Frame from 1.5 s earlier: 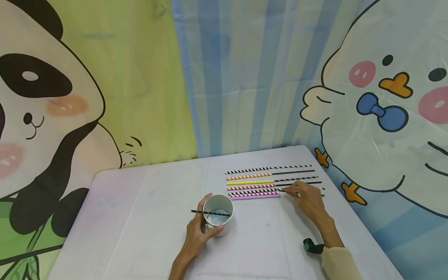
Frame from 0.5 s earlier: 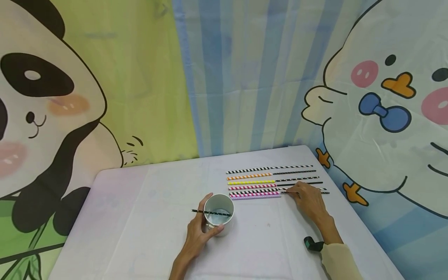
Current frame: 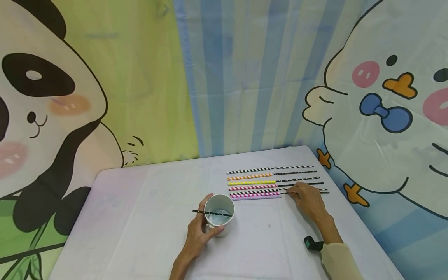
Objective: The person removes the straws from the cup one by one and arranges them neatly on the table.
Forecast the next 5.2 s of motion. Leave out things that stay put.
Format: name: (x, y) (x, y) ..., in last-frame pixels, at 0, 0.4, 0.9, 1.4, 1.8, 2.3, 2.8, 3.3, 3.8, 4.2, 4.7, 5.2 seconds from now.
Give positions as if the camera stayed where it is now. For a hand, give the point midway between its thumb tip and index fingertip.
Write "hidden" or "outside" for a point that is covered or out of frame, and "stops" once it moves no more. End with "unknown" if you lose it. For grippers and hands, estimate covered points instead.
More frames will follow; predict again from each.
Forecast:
right hand: (288, 194) (289, 194) (286, 190) (268, 189) (248, 192) (228, 198) (213, 206) (201, 213) (197, 216) (197, 215) (200, 209) (203, 204)

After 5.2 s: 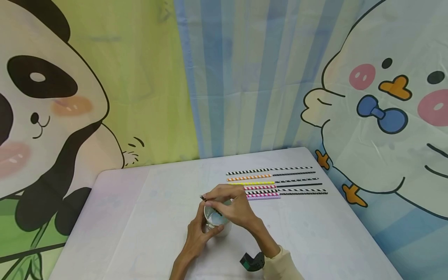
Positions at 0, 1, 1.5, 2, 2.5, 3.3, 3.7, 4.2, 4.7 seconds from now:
black straw with light markings: (214, 208) (231, 190) (246, 185) (260, 184) (274, 187) (285, 191) (291, 192) (295, 194) (300, 196)
right hand: (203, 203) (230, 182) (246, 177) (259, 178) (269, 179) (275, 188) (278, 190) (282, 193) (286, 196)

